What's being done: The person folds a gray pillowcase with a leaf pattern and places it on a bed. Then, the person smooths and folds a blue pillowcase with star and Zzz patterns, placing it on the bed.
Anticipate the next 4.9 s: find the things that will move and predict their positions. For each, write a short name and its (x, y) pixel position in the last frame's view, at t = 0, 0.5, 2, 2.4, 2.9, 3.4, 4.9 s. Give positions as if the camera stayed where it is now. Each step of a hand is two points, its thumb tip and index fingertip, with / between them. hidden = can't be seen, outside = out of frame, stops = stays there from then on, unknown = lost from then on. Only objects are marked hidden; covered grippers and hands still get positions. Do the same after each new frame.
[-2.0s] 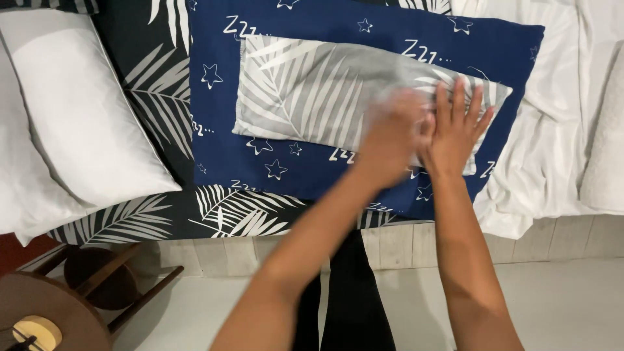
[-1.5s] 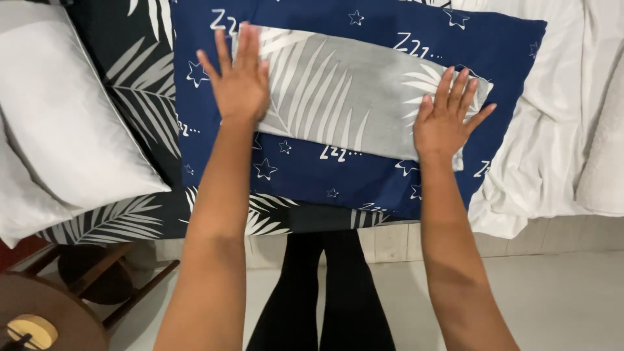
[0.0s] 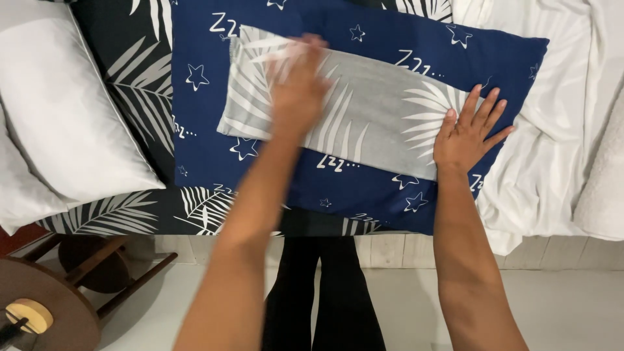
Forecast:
gray leaf-pattern pillowcase: (349, 105) (349, 105) (349, 105) (362, 105) (379, 70) (337, 143) (339, 144)
left hand: (327, 82)/(317, 42) (396, 114)/(387, 82) (277, 89)/(254, 57) (264, 80)/(255, 77) (214, 58)/(210, 38) (281, 123)/(273, 98) (251, 112)/(230, 85)
right hand: (453, 109)/(477, 86) (451, 110)/(478, 88) (454, 135)/(494, 118) (453, 125)/(467, 130) (508, 132)/(530, 105) (446, 167)/(451, 148) (404, 140)/(438, 122)

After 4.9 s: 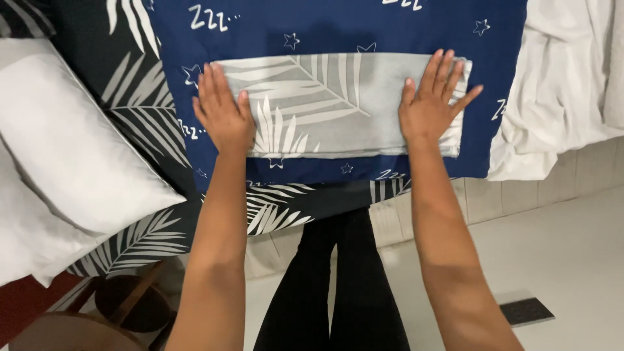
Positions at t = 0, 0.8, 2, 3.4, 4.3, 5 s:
gray leaf-pattern pillowcase: (339, 105) (400, 99) (402, 97) (402, 97) (336, 94) (341, 96)
left hand: (243, 94)/(215, 70) (425, 119)/(403, 61) (399, 57)/(399, 26) (360, 80)/(349, 47) (390, 167)/(385, 126) (306, 79)/(299, 45)
right hand: (405, 81)/(436, 53) (370, 135)/(358, 121) (422, 79)/(434, 48) (406, 97)/(431, 69) (398, 104)/(364, 109) (384, 105)/(359, 103)

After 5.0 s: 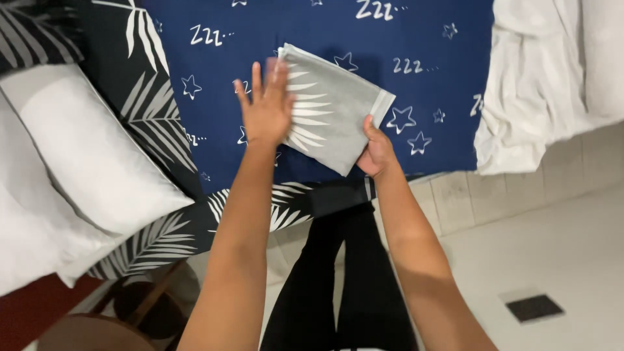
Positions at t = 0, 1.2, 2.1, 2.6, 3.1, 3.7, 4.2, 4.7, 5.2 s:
gray leaf-pattern pillowcase: (330, 109) outside outside outside hidden hidden hidden hidden hidden
blue star and Zzz pillow: (322, 80) (322, 80) (322, 80) (322, 80) (322, 75) (307, 80) (307, 80) (307, 80) (313, 88)
left hand: (295, 96)/(286, 66) outside outside (496, 43)/(485, 19) (303, 98)/(284, 72) (374, 88)/(362, 52) (235, 38)/(213, 16) (234, 42)/(219, 15) (192, 127)/(188, 137)
right hand: (369, 116)/(347, 115) outside outside (505, 92)/(499, 70) (431, 95)/(456, 55) (361, 98)/(387, 58) (360, 91)/(393, 55) (363, 92)/(395, 57) (435, 31)/(459, 22)

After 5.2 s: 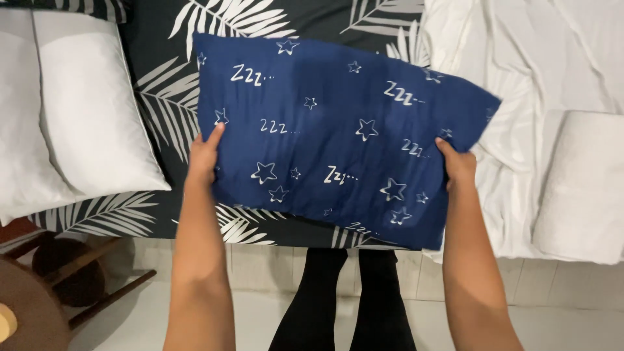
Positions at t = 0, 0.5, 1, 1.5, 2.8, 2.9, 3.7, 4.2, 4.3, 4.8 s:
blue star and Zzz pillow: (333, 137) (336, 137) (317, 140) stops
left hand: (218, 124)/(203, 127) (149, 202)/(147, 178) (306, 169)/(280, 163) (307, 165)/(298, 145) (324, 122)/(300, 101) (366, 112)/(353, 88) (228, 98)/(216, 83) (277, 107)/(256, 87) (310, 117)/(295, 93) (307, 117)/(298, 94)
right hand: (440, 140)/(456, 139) (520, 155)/(505, 138) (398, 177)/(418, 147) (395, 177)/(416, 148) (377, 101)/(390, 76) (380, 100)/(392, 74) (382, 97)/(396, 72) (379, 89)/(397, 64) (351, 96)/(365, 69) (375, 66)/(386, 43)

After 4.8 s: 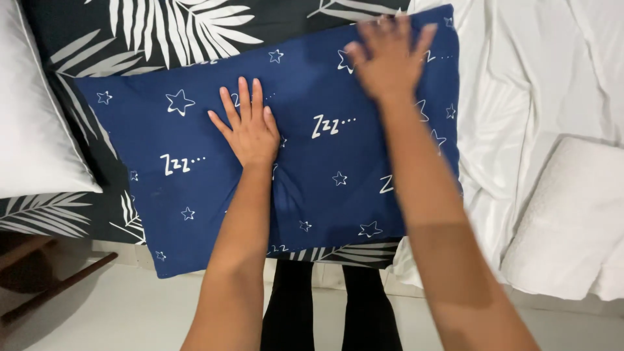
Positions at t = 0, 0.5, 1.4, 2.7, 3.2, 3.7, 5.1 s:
blue star and Zzz pillow: (288, 141) (288, 141) (288, 141) (288, 141) (288, 141) (287, 131) (332, 155)
left hand: (267, 110)/(256, 82) (265, 105)/(254, 77) (297, 203)/(293, 179) (166, 160)/(143, 146) (167, 156)/(138, 145) (126, 155)/(117, 139) (223, 131)/(205, 109)
right hand: (349, 52)/(364, 23) (305, 157)/(316, 119) (394, 170)/(418, 149) (266, 195)/(280, 162) (361, 94)/(396, 57) (480, 95)/(477, 75) (471, 191)/(479, 190)

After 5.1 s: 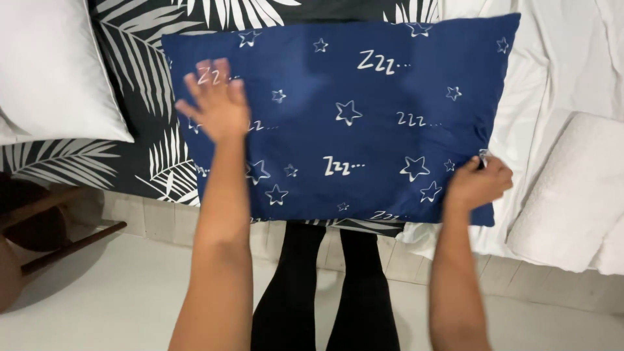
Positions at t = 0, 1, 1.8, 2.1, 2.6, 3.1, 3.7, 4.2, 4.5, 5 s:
left hand: (244, 84)/(228, 61) (418, 86)/(418, 61) (349, 81)/(334, 51) (251, 111)/(240, 85) (243, 145)/(222, 124) (250, 144)/(228, 125) (300, 177)/(281, 160) (316, 172)/(292, 148) (380, 90)/(377, 60) (424, 139)/(439, 114)
right hand: (469, 157)/(477, 156) (424, 71)/(446, 43) (427, 69)/(448, 43) (427, 69)/(449, 43) (265, 164)/(262, 139) (416, 160)/(445, 143) (414, 159)/(447, 143) (417, 159)/(448, 144) (421, 159)/(452, 144) (418, 162)/(446, 147)

